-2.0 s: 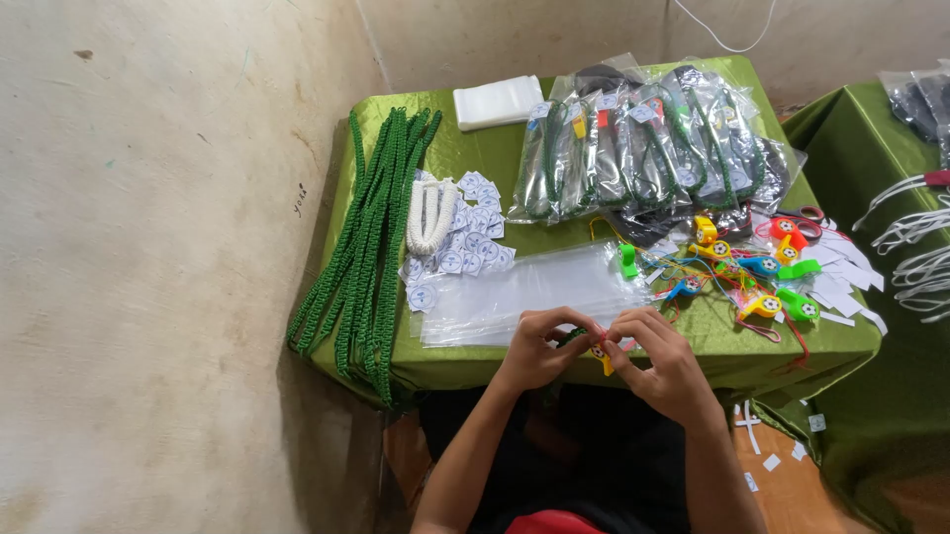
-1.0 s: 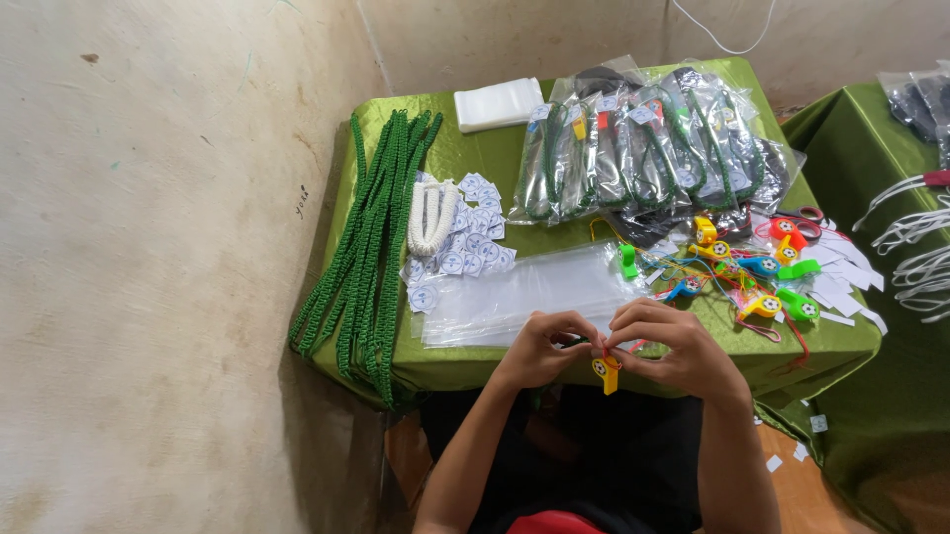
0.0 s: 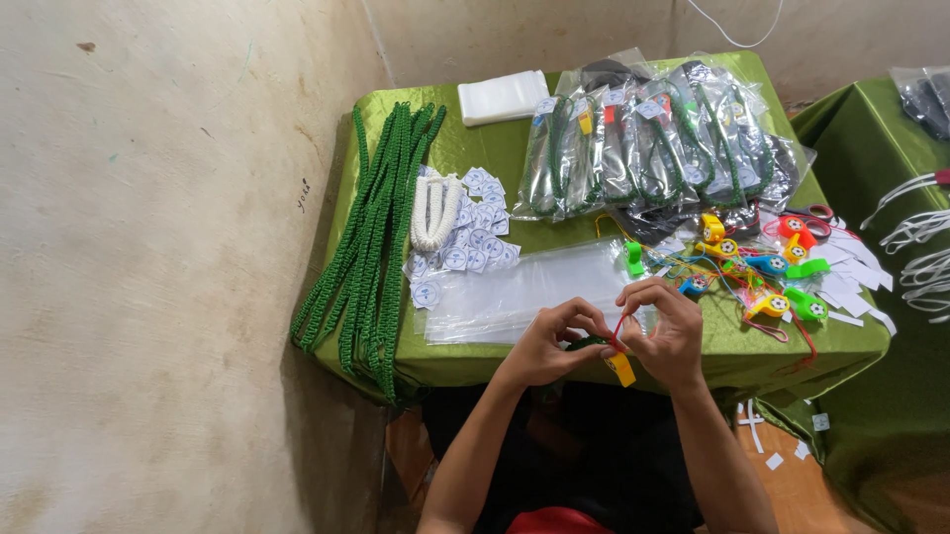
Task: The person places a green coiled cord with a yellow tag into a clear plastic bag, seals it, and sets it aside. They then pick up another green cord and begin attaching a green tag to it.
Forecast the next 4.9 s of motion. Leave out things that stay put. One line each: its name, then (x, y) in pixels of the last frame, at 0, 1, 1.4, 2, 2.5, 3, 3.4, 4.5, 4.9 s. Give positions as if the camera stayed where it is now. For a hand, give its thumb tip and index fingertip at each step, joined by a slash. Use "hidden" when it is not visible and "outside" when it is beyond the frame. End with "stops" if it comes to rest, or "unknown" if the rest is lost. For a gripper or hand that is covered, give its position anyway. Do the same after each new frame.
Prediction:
green braided cord: (585, 343) (655, 359) (697, 383) (548, 332) (532, 333) (531, 368) (573, 328) (597, 378) (644, 365)
yellow whistle with red string: (620, 368) (754, 383) (885, 448) (614, 419) (548, 416) hidden hidden hidden (636, 435)
clear plastic bag: hidden hidden hidden hidden hidden hidden hidden (559, 333) (541, 361)
left hand: (615, 349)/(608, 331) (605, 377)/(611, 342) (573, 359)/(580, 340) (493, 279)/(530, 280) (492, 294)/(513, 315) (485, 334)/(517, 352) (516, 341)/(549, 301) (518, 350)/(521, 338) (576, 416)/(580, 387)
right hand: (624, 311)/(627, 315) (826, 369)/(830, 358) outside/(930, 430) (659, 409)/(653, 409) (588, 393)/(567, 376) (558, 410)/(537, 427) (606, 370)/(588, 358) (633, 389)/(603, 360) (614, 389)/(601, 388)

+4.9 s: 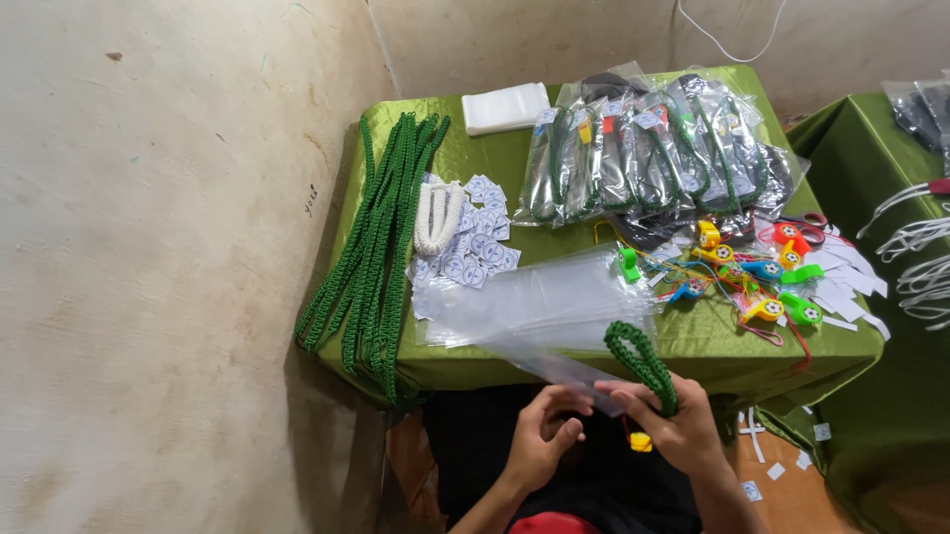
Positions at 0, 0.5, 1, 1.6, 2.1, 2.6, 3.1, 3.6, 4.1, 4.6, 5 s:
green braided cord: (647, 371) (659, 374) (641, 385) (682, 389) (645, 412) (677, 335) (623, 324) (617, 338) (605, 358) (592, 391) (605, 397)
yellow whistle with red string: (640, 441) (619, 484) (596, 483) (618, 481) (635, 491) (711, 416) hidden hidden hidden hidden hidden
clear plastic bag: (546, 366) (558, 390) (563, 376) (584, 386) (560, 396) (543, 374) (554, 372) (551, 382) (567, 393) (574, 432) (587, 425)
left hand: (581, 421)/(584, 393) (535, 377)/(562, 347) (512, 358)/(533, 321) (441, 333)/(457, 292) (484, 331)/(487, 316) (552, 359)/(546, 351) (565, 376)/(556, 363) (565, 388)/(560, 372) (564, 384)/(569, 377) (593, 410)/(597, 399) (595, 428)/(593, 415)
right hand: (618, 394)/(605, 393) (613, 397)/(651, 411) (590, 411)/(628, 417) (617, 409)/(653, 427) (599, 448)/(595, 446) (695, 369)/(691, 342) (690, 325)/(650, 301) (675, 336)/(631, 314) (671, 348)/(623, 337) (600, 403)/(585, 360) (624, 420)/(580, 365)

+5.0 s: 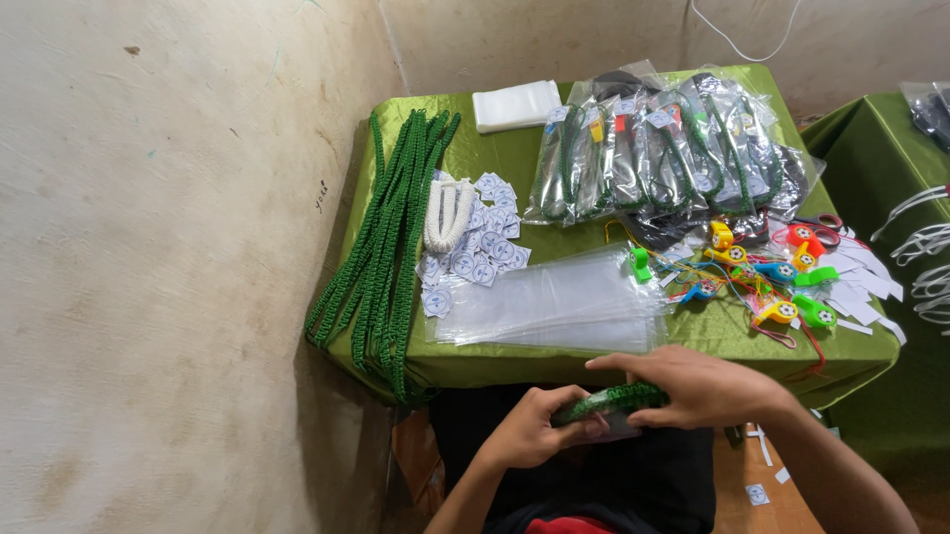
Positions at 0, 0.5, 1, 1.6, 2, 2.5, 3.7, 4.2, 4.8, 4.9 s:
green braided cord: (612, 399) (593, 383) (588, 417) (583, 407) (574, 416) (577, 400) (573, 417) (573, 424) (579, 401) (580, 401)
yellow whistle with red string: hidden (656, 362) (605, 385) (587, 377) (579, 377) (576, 369) (569, 379) (579, 377) stops
clear plastic bag: (594, 427) (586, 411) (584, 419) (583, 410) (577, 409) (578, 394) (581, 387) stops
left hand: (602, 430)/(599, 416) (605, 404)/(609, 385) (590, 388)/(601, 378) (577, 375)/(602, 364) (570, 371)/(600, 355) (606, 402)/(588, 330) (591, 404)/(589, 377) (604, 405)/(599, 378) (604, 398)/(595, 376) (603, 392)/(593, 370)
right hand: (631, 422)/(587, 366) (613, 389)/(607, 370) (616, 382)/(609, 358) (608, 411)/(593, 389) (588, 388)/(586, 381) (600, 373)/(590, 368) (698, 365)/(691, 356) (628, 352)/(617, 340) (592, 340)/(586, 331) (596, 340)/(585, 332)

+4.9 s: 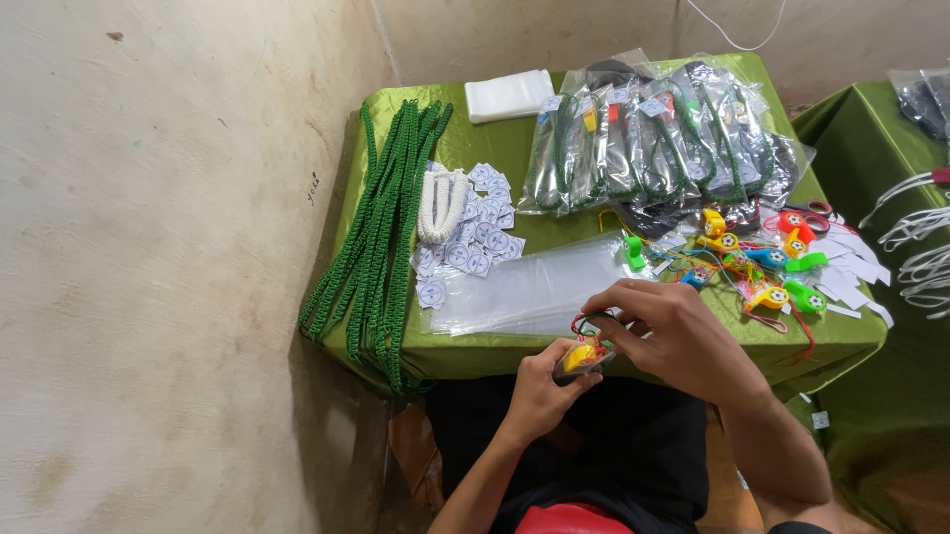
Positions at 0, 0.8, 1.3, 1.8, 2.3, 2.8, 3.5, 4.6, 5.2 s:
yellow whistle with red string: (579, 356) (573, 360) (576, 359) (576, 364) (574, 373) (575, 383) (565, 382) (564, 356) (564, 359)
left hand: (602, 376)/(592, 355) (601, 381)/(593, 363) (599, 376)/(591, 360) (603, 380)/(596, 360) (603, 391)/(592, 376) (603, 404)/(589, 392) (597, 406)/(574, 404) (593, 370)/(578, 370) (596, 376)/(588, 369)
right hand: (596, 323)/(585, 315) (604, 339)/(599, 324) (621, 330)/(610, 313) (612, 325)/(589, 328) (600, 366)/(566, 329) (614, 339)/(607, 345) (628, 342)/(610, 339) (606, 328)/(594, 327) (599, 338)/(585, 323)

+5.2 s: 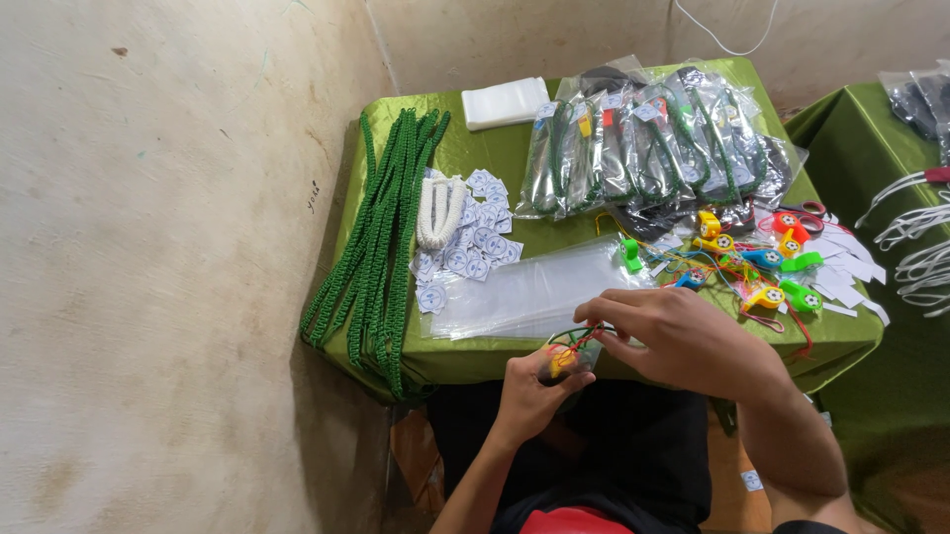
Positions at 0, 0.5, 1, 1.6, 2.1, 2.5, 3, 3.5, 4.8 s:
green braided cord: (567, 378) (568, 380) (587, 383) (580, 383) (583, 394) (580, 395) (577, 401) (559, 315) (559, 287)
yellow whistle with red string: (561, 360) (562, 366) (559, 349) (552, 345) (558, 374) (543, 375) (521, 357) (544, 265) (548, 221)
clear plastic bag: (570, 365) (571, 369) (581, 379) (574, 378) (570, 379) (568, 392) (571, 411) (556, 315) (556, 278)
left hand: (594, 376)/(586, 369) (594, 381)/(589, 371) (599, 389)/(592, 353) (593, 387)/(586, 373) (597, 393)/(579, 393) (591, 386)/(596, 374) (568, 370)/(575, 361) (596, 302)/(593, 293) (583, 248)/(579, 251)
right hand: (594, 338)/(580, 324) (607, 369)/(600, 352) (601, 362)/(593, 358) (598, 363)/(593, 361) (595, 365)/(589, 362) (581, 352)/(564, 341) (497, 250)/(518, 238) (493, 242)/(502, 219) (578, 150)/(578, 141)

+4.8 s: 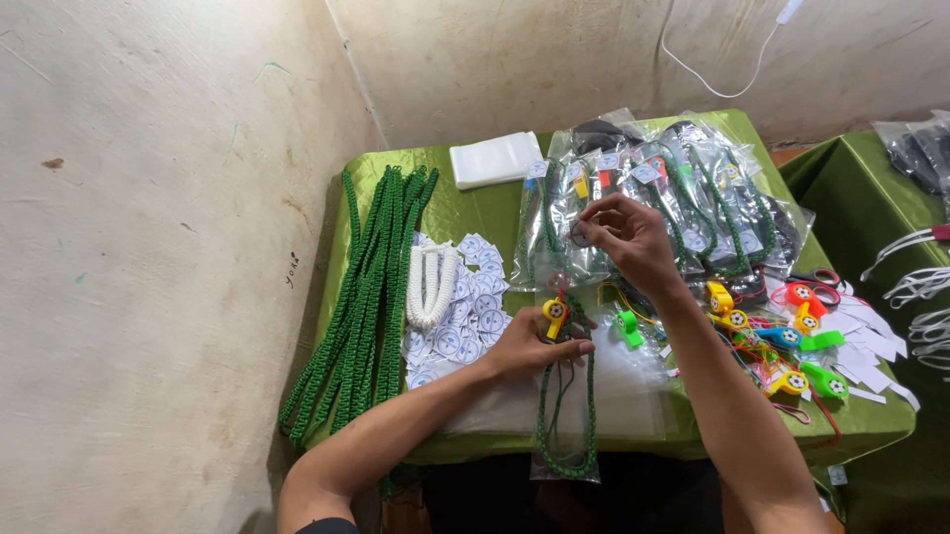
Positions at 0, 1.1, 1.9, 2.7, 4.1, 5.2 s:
green braided cord: (568, 389) (565, 393) (560, 390) (579, 303) (590, 293) (584, 242)
yellow whistle with red string: (554, 313) (553, 313) (538, 307) (556, 277) (581, 266) (548, 207)
clear plastic bag: (566, 378) (564, 383) (556, 368) (579, 281) (593, 275) (575, 232)
small white printed label: (580, 234) (578, 298) (567, 316) hidden hidden hidden
left hand: (594, 347)/(589, 345) (592, 352)/(588, 344) (556, 304)/(578, 295) (542, 322)/(548, 268) (588, 245)/(576, 211) (531, 195)/(489, 163)
right hand: (581, 230)/(581, 220) (568, 274)/(565, 270) (592, 262)/(576, 221) (618, 233)/(625, 232) (611, 235)/(595, 207) (601, 184)/(598, 160)

